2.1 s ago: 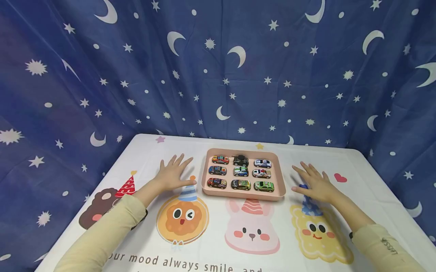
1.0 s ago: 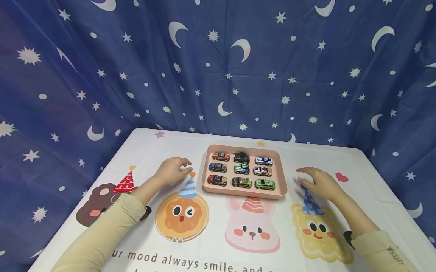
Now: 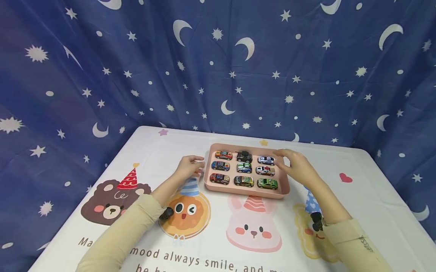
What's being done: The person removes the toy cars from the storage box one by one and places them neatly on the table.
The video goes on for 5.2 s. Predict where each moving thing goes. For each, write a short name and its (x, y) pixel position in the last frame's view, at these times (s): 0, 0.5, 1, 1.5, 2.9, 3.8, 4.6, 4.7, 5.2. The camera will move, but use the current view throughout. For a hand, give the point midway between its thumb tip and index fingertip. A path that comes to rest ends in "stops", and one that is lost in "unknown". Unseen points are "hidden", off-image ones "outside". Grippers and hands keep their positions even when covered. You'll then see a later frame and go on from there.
orange toy car: (223, 155) (223, 155) (223, 155) (223, 155) (221, 154) (230, 148) (254, 152) (257, 153) (281, 155)
right hand: (274, 158) (251, 148) (236, 145) (225, 147) (222, 156) (228, 150) (250, 154) (254, 155) (278, 157)

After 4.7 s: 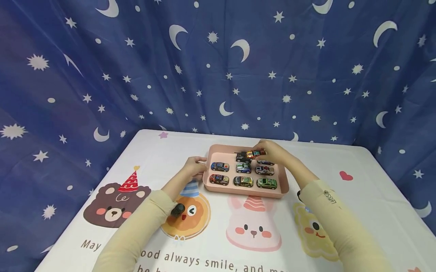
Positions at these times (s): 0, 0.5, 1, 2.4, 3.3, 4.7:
orange toy car: (255, 153) (279, 154) (293, 156) (293, 163) hidden (292, 163)
right hand: (252, 155) (276, 156) (291, 158) (289, 163) (273, 150) (222, 163)

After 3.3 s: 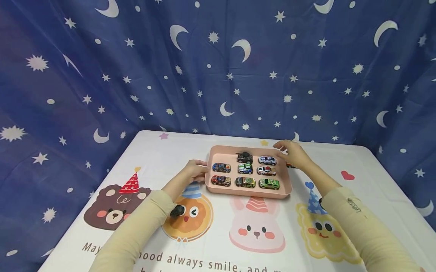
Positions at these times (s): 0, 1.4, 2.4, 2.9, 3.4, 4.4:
blue toy car: (221, 168) (221, 168) (220, 168) (221, 164) (229, 162) (270, 165)
right hand: (274, 150) (224, 163) (221, 169) (224, 165) (230, 163) (271, 165)

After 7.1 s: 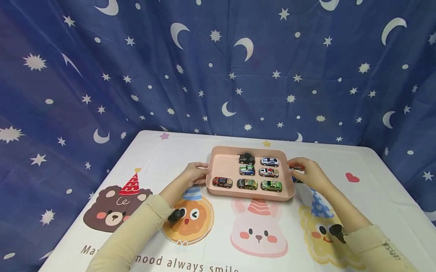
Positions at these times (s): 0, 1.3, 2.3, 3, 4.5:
red and black toy car: (222, 182) (222, 182) (221, 181) (222, 179) (246, 175)
right hand: (288, 167) (224, 177) (218, 182) (221, 181) (242, 177)

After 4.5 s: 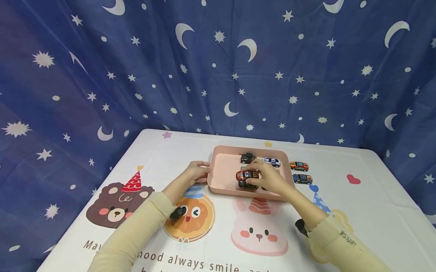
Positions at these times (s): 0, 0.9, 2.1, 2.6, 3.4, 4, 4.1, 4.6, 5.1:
red and black toy car: (247, 175) (293, 183) (308, 191) stops
right hand: (244, 176) (289, 183) (303, 192) (301, 193) (299, 175) (282, 163) (278, 162) (263, 155) (252, 155)

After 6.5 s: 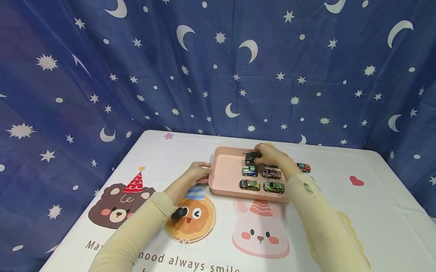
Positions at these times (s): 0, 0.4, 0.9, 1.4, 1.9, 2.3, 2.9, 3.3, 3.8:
dark green toy armored car: (253, 156) (255, 156) (259, 156) (274, 160) (294, 163) (308, 166) (323, 170) stops
right hand: (253, 158) (254, 156) (260, 158) (276, 159) (296, 164) (310, 166) (325, 170) stops

